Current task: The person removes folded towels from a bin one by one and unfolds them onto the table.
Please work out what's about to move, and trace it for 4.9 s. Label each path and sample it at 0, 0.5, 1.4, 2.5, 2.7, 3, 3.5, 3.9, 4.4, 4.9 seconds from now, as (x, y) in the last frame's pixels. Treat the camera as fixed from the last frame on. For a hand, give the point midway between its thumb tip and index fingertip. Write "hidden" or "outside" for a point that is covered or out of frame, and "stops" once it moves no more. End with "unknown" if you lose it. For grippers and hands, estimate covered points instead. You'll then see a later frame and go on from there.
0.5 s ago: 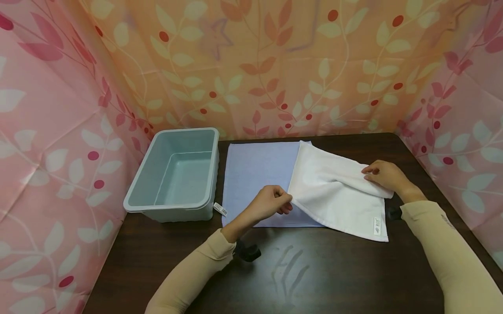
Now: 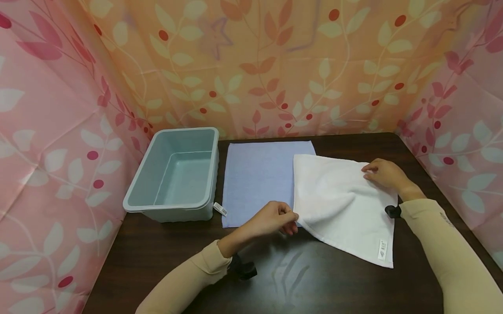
left hand: (296, 223) (293, 240) (291, 217) (290, 217) unknown
right hand: (364, 174) (362, 172) (365, 175) (372, 222) (378, 223) (379, 222) (370, 181) (365, 177) (363, 174) (361, 171)

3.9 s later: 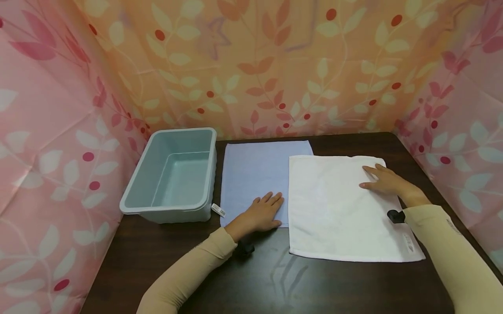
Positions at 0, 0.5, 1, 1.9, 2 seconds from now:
right hand: (363, 177) (361, 174) (359, 171) (302, 152) unknown

